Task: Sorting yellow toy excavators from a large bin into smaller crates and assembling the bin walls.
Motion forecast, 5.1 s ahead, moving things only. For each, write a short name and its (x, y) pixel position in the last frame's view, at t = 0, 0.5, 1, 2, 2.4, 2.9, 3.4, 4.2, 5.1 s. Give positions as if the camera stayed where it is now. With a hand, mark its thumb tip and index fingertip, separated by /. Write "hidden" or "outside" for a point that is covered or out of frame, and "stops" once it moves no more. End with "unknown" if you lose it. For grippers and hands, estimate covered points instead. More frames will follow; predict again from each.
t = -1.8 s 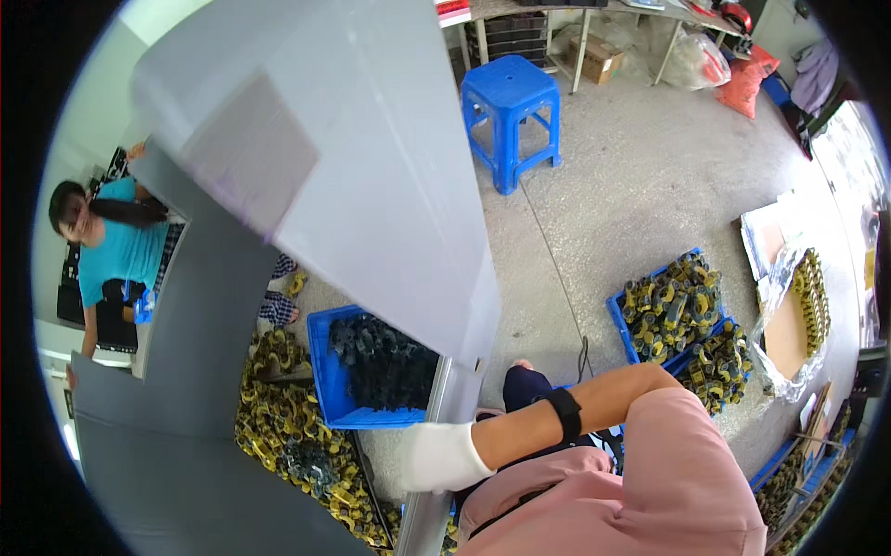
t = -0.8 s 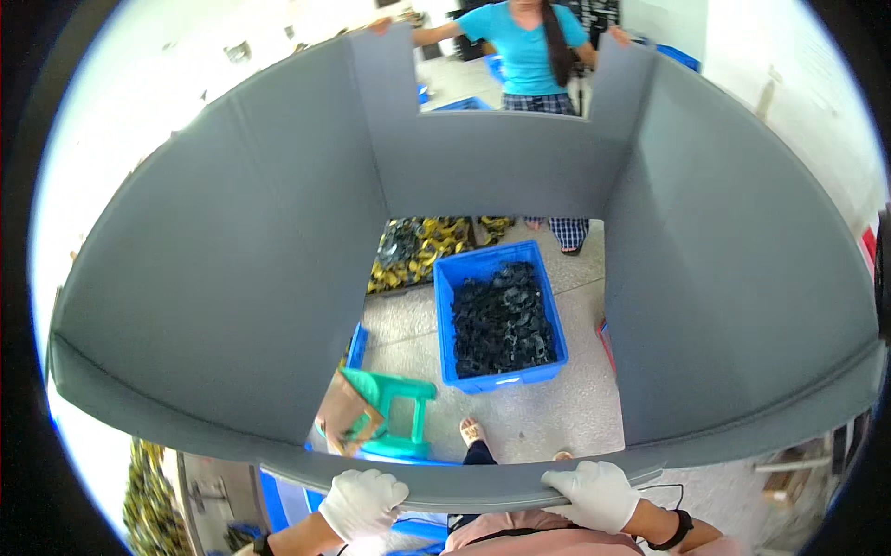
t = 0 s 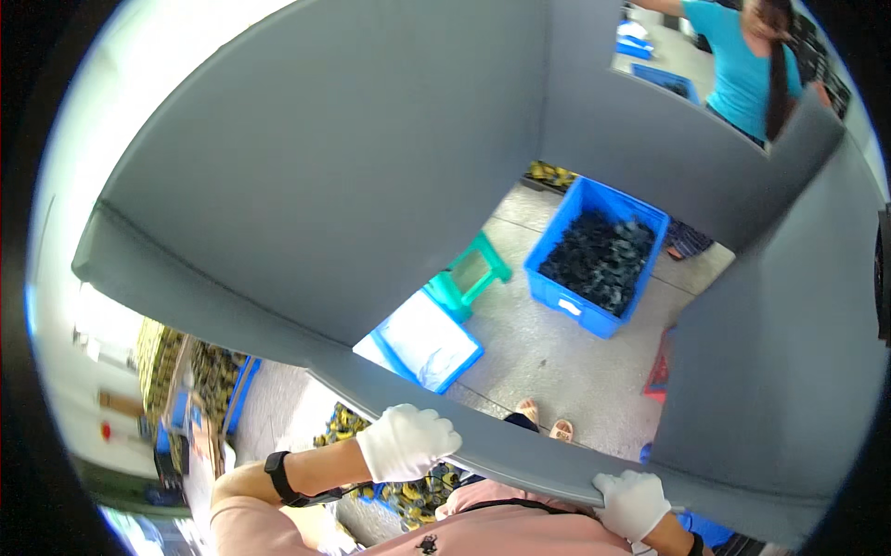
large gray folding bin wall sleeve: (459, 208) (384, 325) (350, 423) (292, 540) outside outside outside outside hidden
left hand: (439, 452)/(440, 447) (450, 528)/(451, 523) outside outside outside outside outside unknown
right hand: (595, 504)/(600, 496) (611, 540)/(606, 518) outside outside outside unknown

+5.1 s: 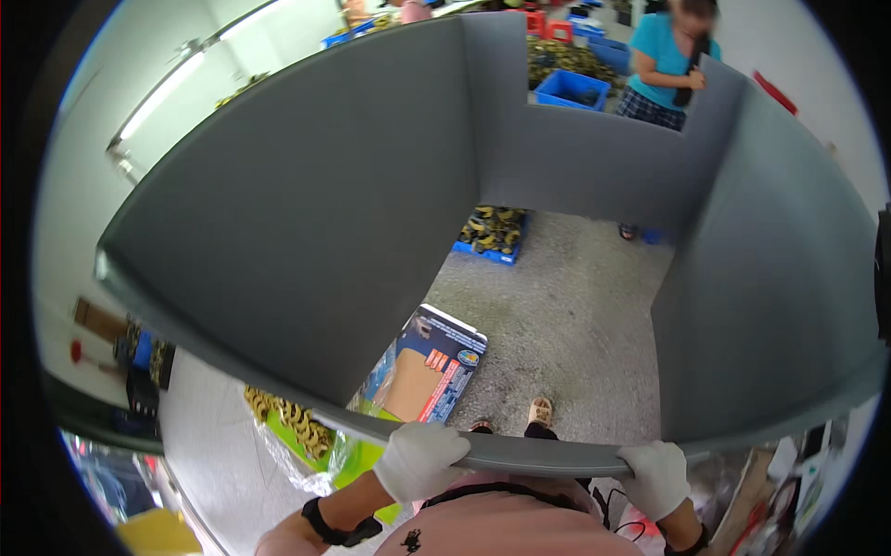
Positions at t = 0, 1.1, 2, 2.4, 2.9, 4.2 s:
large gray folding bin wall sleeve: (425, 229) (455, 363) (437, 389) (385, 389) (335, 387) (236, 510)
left hand: (465, 469)/(458, 456) outside/(399, 555) (414, 555)/(409, 542) (427, 531)/(428, 513) (446, 521)/(447, 503) outside
right hand: (626, 470)/(626, 463) outside outside outside outside outside

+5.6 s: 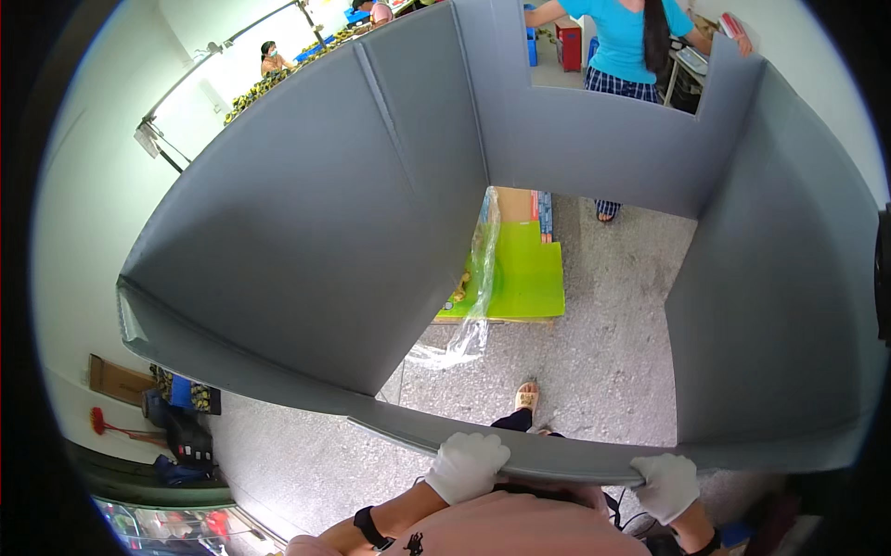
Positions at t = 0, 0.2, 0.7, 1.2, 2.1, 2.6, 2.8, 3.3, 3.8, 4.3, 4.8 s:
large gray folding bin wall sleeve: (432, 229) (431, 236) (419, 255) (368, 293) (331, 346) (338, 366) (341, 370) (360, 326) (370, 344) stops
left hand: (503, 470)/(492, 459) (471, 500)/(461, 489) (363, 507)/(356, 496) (323, 552)/(314, 539) (242, 526)/(240, 519) (251, 531)/(245, 522) (256, 523)/(251, 515) (263, 455)/(262, 451) (268, 476)/(269, 475) (259, 489)/(260, 491) (297, 501)/(299, 502)
right hand: (634, 481)/(637, 471) (600, 527)/(603, 519) outside outside outside outside outside (302, 491)/(310, 489) (282, 478)/(287, 480) (262, 533)/(267, 530) outside

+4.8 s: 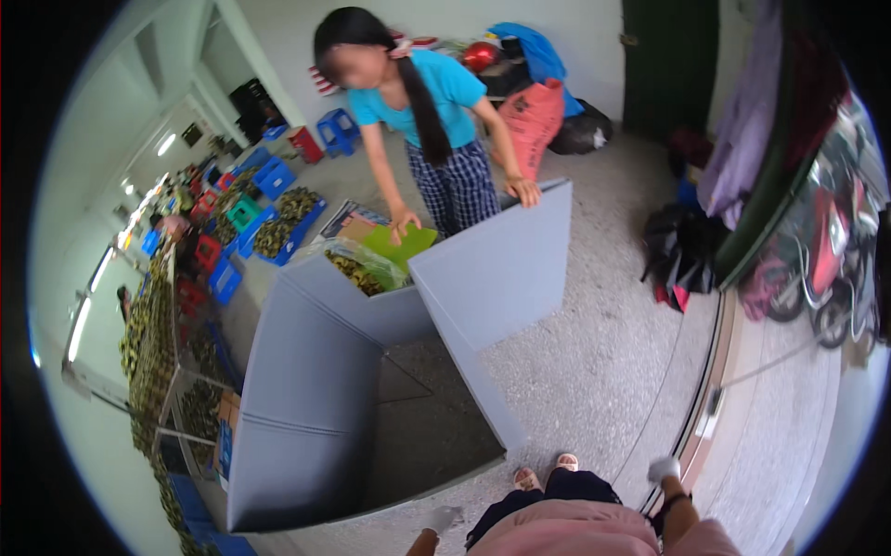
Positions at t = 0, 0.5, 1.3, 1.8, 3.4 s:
left hand: (459, 506)/(463, 512) (524, 509)/(519, 511) (569, 366)/(569, 377) (594, 324)/(591, 335) (410, 189)/(412, 194)
right hand: (646, 479)/(651, 475) (695, 454)/(693, 452) (683, 198)/(679, 205) (637, 153)/(636, 160) (457, 126)/(456, 127)

